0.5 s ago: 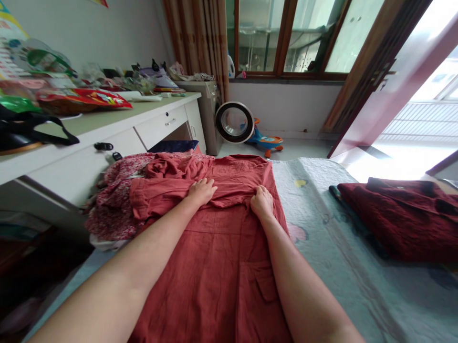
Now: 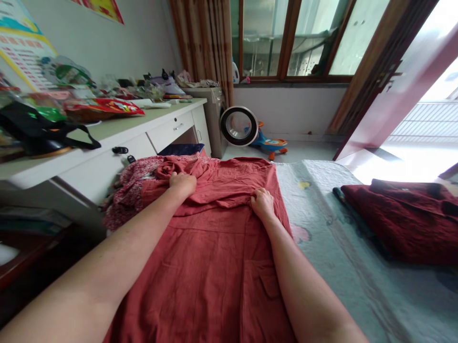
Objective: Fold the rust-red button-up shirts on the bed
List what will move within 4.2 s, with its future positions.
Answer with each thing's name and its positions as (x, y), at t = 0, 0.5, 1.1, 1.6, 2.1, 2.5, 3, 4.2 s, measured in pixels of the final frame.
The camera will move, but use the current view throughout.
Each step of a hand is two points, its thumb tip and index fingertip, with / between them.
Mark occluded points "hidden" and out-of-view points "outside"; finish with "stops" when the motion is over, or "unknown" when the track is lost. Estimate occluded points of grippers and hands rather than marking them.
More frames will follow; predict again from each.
rust-red button-up shirt: (220, 233) (219, 234) (222, 235) (223, 235) (214, 239) (211, 242) (213, 243) (212, 253)
left hand: (195, 185)/(193, 184) (198, 181)/(195, 180) (237, 226)/(241, 223) (222, 226)/(227, 212) (245, 277)/(247, 250) (265, 320)/(257, 265) (252, 320)/(249, 267) (237, 329)/(256, 317)
right hand: (253, 197)/(250, 197) (250, 197)/(250, 194) (260, 185)/(256, 192) (258, 192)/(256, 194) (260, 194)/(258, 194) (259, 195)/(257, 194) (266, 207)/(262, 203) (291, 281)/(288, 262)

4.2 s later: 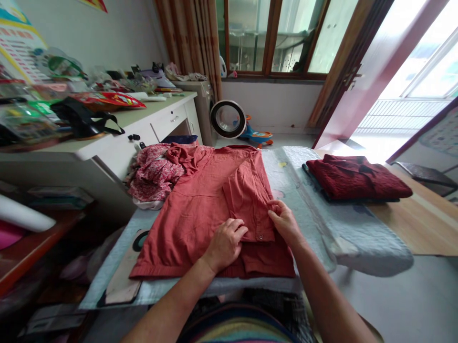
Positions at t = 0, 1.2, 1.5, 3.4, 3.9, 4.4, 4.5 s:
left hand: (237, 241)/(249, 234) (256, 258)/(254, 255) (257, 236)/(258, 232) (232, 177)/(233, 174) (227, 179)/(229, 178) (230, 180)/(233, 178) (229, 180)/(233, 178)
right hand: (269, 212)/(268, 205) (280, 228)/(276, 219) (279, 219)/(275, 214) (256, 157)/(257, 155) (258, 157)/(259, 153) unknown

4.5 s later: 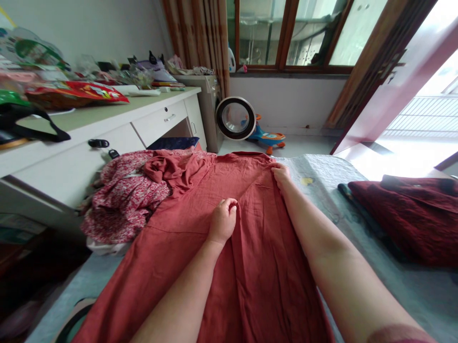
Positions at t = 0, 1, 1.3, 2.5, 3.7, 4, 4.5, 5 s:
left hand: (233, 207)/(238, 204) (231, 210)/(234, 200) (234, 207)/(234, 200) (230, 209)/(235, 201) (262, 231)/(261, 210) (262, 231)/(261, 210) (265, 233)/(261, 210) (266, 233)/(261, 210)
right hand: (272, 170)/(267, 165) (277, 167)/(275, 161) (276, 167)/(274, 160) (269, 173)/(268, 161) (257, 175)/(263, 167) (257, 175)/(262, 165) unknown

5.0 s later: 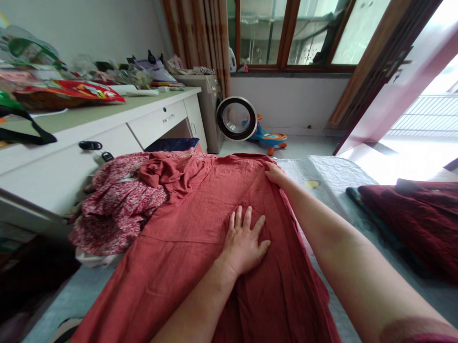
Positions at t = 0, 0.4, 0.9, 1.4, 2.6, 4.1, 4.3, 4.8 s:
left hand: (270, 242)/(264, 216) (269, 240)/(255, 211) (269, 241)/(257, 213) (243, 223)/(244, 222) (225, 223)/(229, 217) unknown
right hand: (267, 173)/(265, 162) (255, 197)/(254, 181) (258, 195)/(261, 184) (267, 185)/(268, 177) (260, 187)/(265, 178) (258, 178)/(263, 171) (260, 181)/(261, 174) (257, 210)/(257, 197)

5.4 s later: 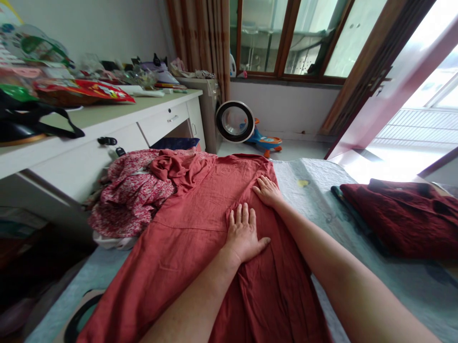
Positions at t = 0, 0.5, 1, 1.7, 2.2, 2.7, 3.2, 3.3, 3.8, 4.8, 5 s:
right hand: (253, 186)/(256, 178) (254, 179)/(256, 175) (257, 174)/(261, 169) (251, 186)/(252, 178) (251, 175)/(255, 169) (253, 185)/(255, 178) (264, 215)/(260, 202) (264, 218)/(261, 205) (259, 208)/(262, 195) (252, 180)/(256, 174) (253, 176)/(258, 171)

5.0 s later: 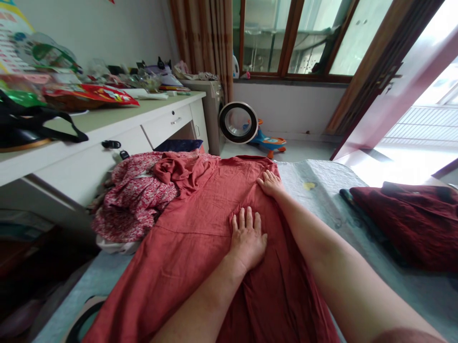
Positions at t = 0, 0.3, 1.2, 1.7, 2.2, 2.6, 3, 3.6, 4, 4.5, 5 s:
left hand: (266, 234)/(257, 213) (266, 234)/(257, 213) (257, 225)/(252, 211) (235, 218)/(232, 205) (237, 211)/(236, 205) (242, 229)/(236, 202) (234, 226)/(230, 200) (227, 219)/(231, 208) (259, 226)/(259, 211) (263, 230)/(256, 211) (268, 237)/(270, 221)
right hand: (257, 179)/(262, 173) (258, 187)/(261, 179) (279, 235)/(277, 228) (289, 223)/(292, 228) (291, 223)/(291, 225) (290, 224)/(285, 221) (293, 225)/(286, 222) (292, 223)/(282, 218) (283, 227)/(278, 214) (274, 233)/(275, 217) (278, 237)/(269, 218)

